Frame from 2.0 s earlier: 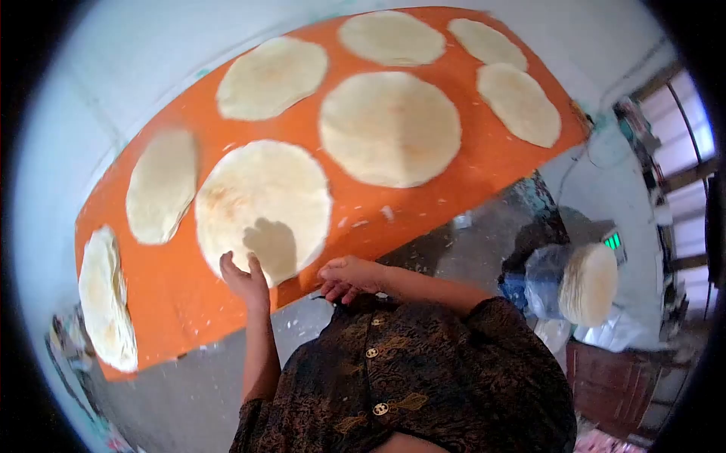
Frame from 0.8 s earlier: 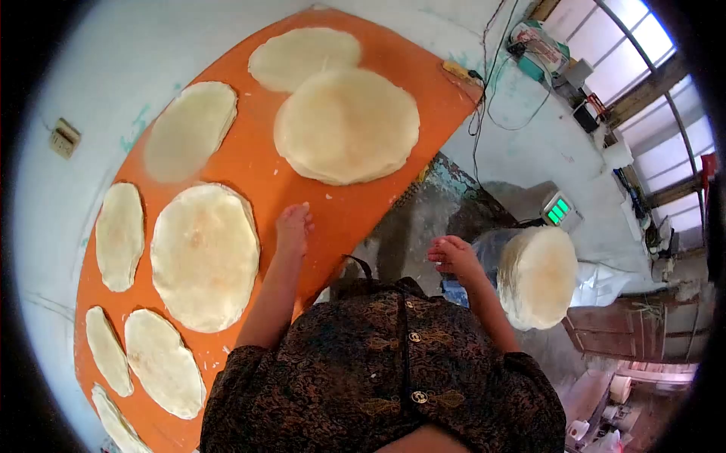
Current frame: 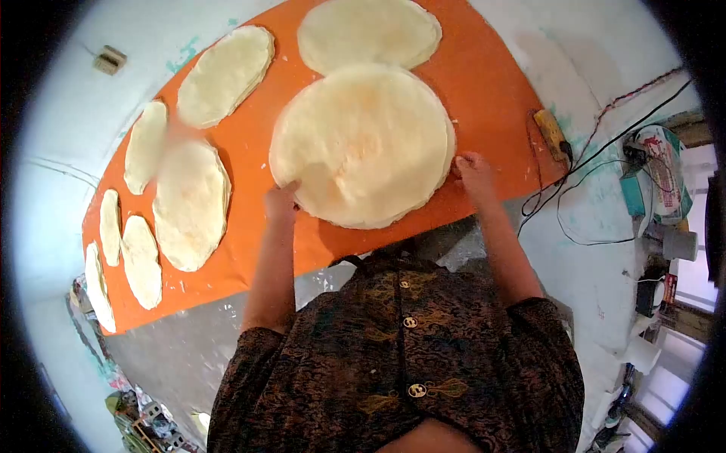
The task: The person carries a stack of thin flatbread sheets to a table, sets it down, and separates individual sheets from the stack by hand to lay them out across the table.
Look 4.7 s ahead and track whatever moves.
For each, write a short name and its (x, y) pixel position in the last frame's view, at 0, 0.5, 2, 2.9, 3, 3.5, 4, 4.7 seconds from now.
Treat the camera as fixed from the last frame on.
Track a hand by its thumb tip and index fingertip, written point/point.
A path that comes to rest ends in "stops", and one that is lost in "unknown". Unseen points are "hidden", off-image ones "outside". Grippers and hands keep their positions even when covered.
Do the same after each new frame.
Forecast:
stack of round flatbreads: (362, 146) (303, 182) (286, 179) (281, 217) (280, 219) (278, 224) (296, 210) (302, 195)
thin flatbread sheet: hidden hidden hidden (267, 222) (271, 220) (270, 219) (282, 197) outside
left hand: (295, 180)/(296, 181) (236, 218)/(235, 208) (288, 180)/(302, 176) (247, 268)/(262, 237) (247, 270)/(263, 238) (265, 262)/(272, 243) (280, 262)/(284, 252) (279, 271)/(285, 258)
right hand: (459, 159)/(461, 157) (420, 163)/(422, 164) outside (289, 265)/(276, 230) (291, 260)/(280, 234) (278, 261)/(271, 234) (277, 219)/(273, 214) outside

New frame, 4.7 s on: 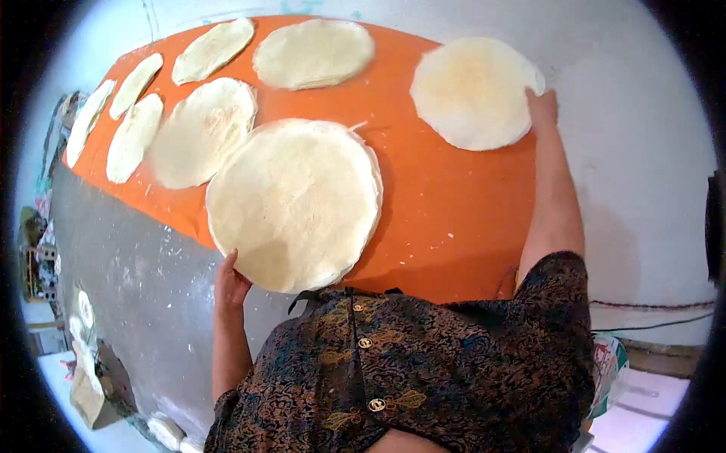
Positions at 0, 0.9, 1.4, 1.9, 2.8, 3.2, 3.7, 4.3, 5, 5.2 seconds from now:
stack of round flatbreads: (294, 205) (267, 212) (259, 215) (282, 212) (297, 202) (286, 201) (293, 207) (292, 200) (274, 201) (270, 200)
thin flatbread sheet: (476, 93) (444, 90) stops
thin flatbread sheet: hidden (285, 202) (283, 198) (302, 164) (480, 148) (468, 128) stops
thin flatbread sheet: hidden hidden hidden hidden hidden hidden (391, 134) (460, 222) stops
left hand: (233, 250)/(244, 242) (248, 247)/(248, 224) (244, 247)/(248, 227) (252, 254)/(255, 239) (246, 244)/(247, 232) (245, 233)/(262, 227) (233, 227)/(240, 229) (226, 211)/(249, 202) (233, 219)/(244, 204) (230, 220)/(245, 207)
right hand: (526, 88)/(545, 88) (264, 251)/(269, 231) (258, 258)/(265, 229) (285, 172)/(290, 166) (526, 187)/(536, 193) (281, 272)/(281, 246) (457, 164)/(465, 151) (356, 260)/(366, 252) (257, 227)/(262, 209) (257, 218)/(264, 211)

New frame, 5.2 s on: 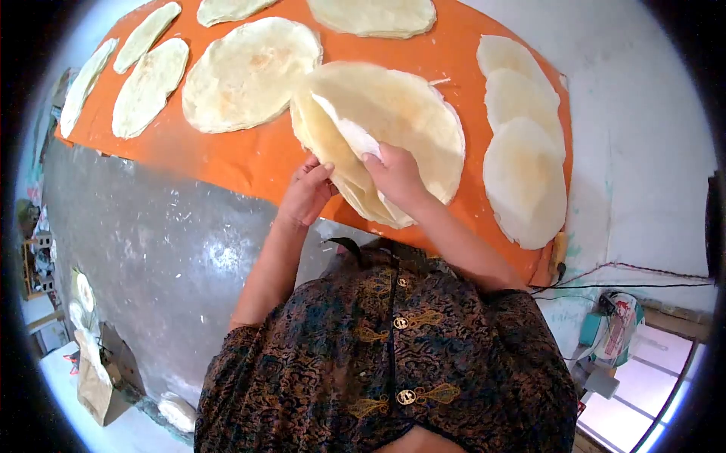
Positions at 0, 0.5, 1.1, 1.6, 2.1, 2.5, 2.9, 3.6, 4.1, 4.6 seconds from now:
stack of round flatbreads: (381, 142) (379, 140) (338, 141) (339, 147) (341, 142) (344, 141) (341, 144) (338, 141) (327, 149) (330, 148)
thin flatbread sheet: (382, 134) (375, 129) (489, 86) (488, 167) stops
thin flatbread sheet: hidden hidden hidden hidden hidden (340, 132) (337, 136) (333, 131) (423, 49) (486, 82)
left hand: (329, 162)/(339, 149) (336, 163)/(343, 148) (270, 147)/(277, 141) (267, 163)/(279, 157) (277, 165)/(290, 147) (285, 159)/(296, 145) (289, 167)/(296, 151) (300, 164)/(304, 155) (266, 184)/(263, 175) (263, 183)/(267, 177)
right hand: (364, 161)/(366, 154) (357, 168)/(358, 148) (567, 55)/(567, 51) (466, 225)/(456, 226) (301, 190)/(311, 152) (305, 184)/(311, 152) (307, 189)/(307, 161) (305, 173)/(310, 157) outside (490, 130)/(485, 130)

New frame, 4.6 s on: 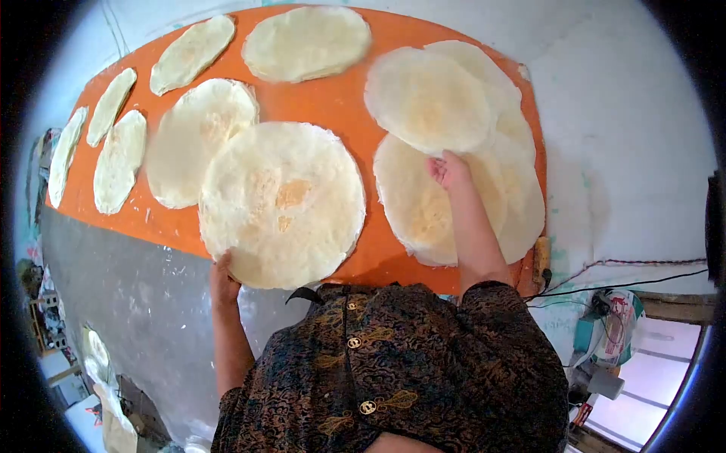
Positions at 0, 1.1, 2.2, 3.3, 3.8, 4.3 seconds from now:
thin flatbread sheet: hidden (272, 198) (415, 51) hidden (414, 48) (414, 48)
thin flatbread sheet: hidden hidden hidden (336, 139) (352, 192) (352, 192)
left hand: (226, 251)/(231, 242) (238, 244)/(238, 227) (230, 255)/(233, 247) (160, 254)/(170, 256) (165, 213)/(174, 215) (164, 186)/(166, 188)
right hand: (442, 150)/(437, 151) (257, 241)/(254, 230) (434, 88)/(440, 88) (448, 164)/(451, 155) (454, 218)/(470, 216) (336, 81)/(337, 88)

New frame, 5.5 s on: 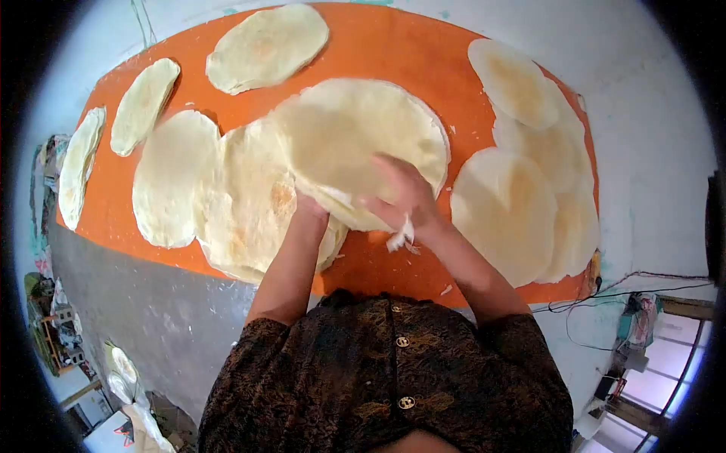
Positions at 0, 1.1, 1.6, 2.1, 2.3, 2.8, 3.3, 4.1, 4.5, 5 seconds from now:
stack of round flatbreads: (361, 153) (330, 175) (325, 178) (339, 175) (339, 174) (329, 185) (329, 182) (336, 170) (341, 170) (317, 164)
thin flatbread sheet: hidden (457, 92) (495, 148) (489, 157) stops
thin flatbread sheet: hidden hidden hidden hidden (274, 209) (314, 168) (492, 30) (448, 80) (448, 80) hidden
thin flatbread sheet: hidden hidden hidden hidden hidden hidden hidden hidden (320, 165) (452, 65)
left hand: (300, 152)/(326, 141) (270, 221)/(278, 216) (268, 220)/(279, 212) (270, 223)/(284, 203) (276, 220)/(286, 199) (276, 228)/(276, 221) (279, 236)/(281, 228) (287, 225)/(290, 204) (297, 222)/(299, 214) (273, 225)/(282, 218)
right hand: (368, 202)/(377, 169) (545, 89)/(538, 82) (493, 162)/(503, 157) (300, 245)/(303, 198) (308, 230)/(305, 197) (324, 169)/(328, 166) (550, 53)/(544, 50) (328, 237)/(324, 207) (324, 216)/(327, 210) (538, 92)/(532, 84)

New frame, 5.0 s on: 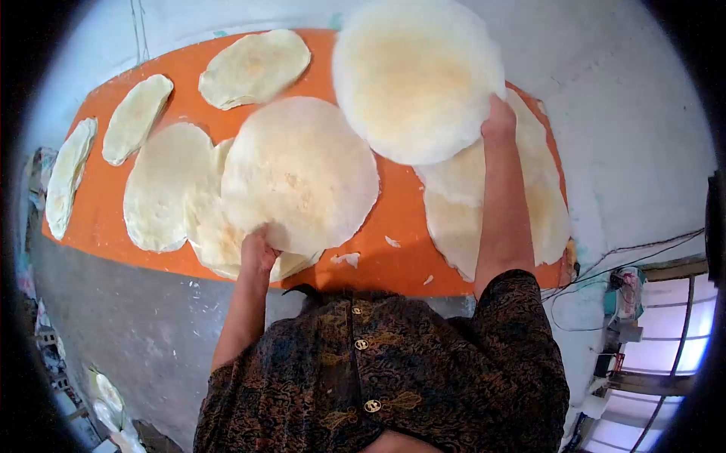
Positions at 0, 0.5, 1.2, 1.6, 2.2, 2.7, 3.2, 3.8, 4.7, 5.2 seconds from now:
stack of round flatbreads: (219, 221) (219, 221) (245, 212) (242, 211) (245, 211) (256, 206) (262, 207) (253, 205) (244, 207) (241, 208)
thin flatbread sheet: (417, 79) (404, 112) (404, 112) (404, 112) (404, 112) (404, 112) hidden hidden hidden hidden
thin flatbread sheet: hidden hidden hidden hidden (275, 192) (277, 190) (344, 125) (410, 107) stops
thin flatbread sheet: hidden hidden hidden hidden hidden hidden hidden (445, 210) (375, 217) (375, 217)
left hand: (263, 225)/(271, 219) (272, 214)/(284, 210) (213, 264)/(217, 260) (212, 258)/(213, 251) (212, 250)/(213, 240) (206, 242)/(212, 237) (211, 247)/(214, 245) (201, 240)/(207, 242) (192, 232)/(203, 224) (202, 238)/(205, 223)
right hand: (490, 92)/(486, 87) (315, 239)/(309, 204) (230, 251)/(234, 250) (228, 257)/(229, 247) (225, 246)/(232, 244) (220, 235)/(223, 229) (388, 102)/(379, 95) (475, 258)/(473, 256) (207, 259)/(215, 229) (222, 245)/(224, 231)

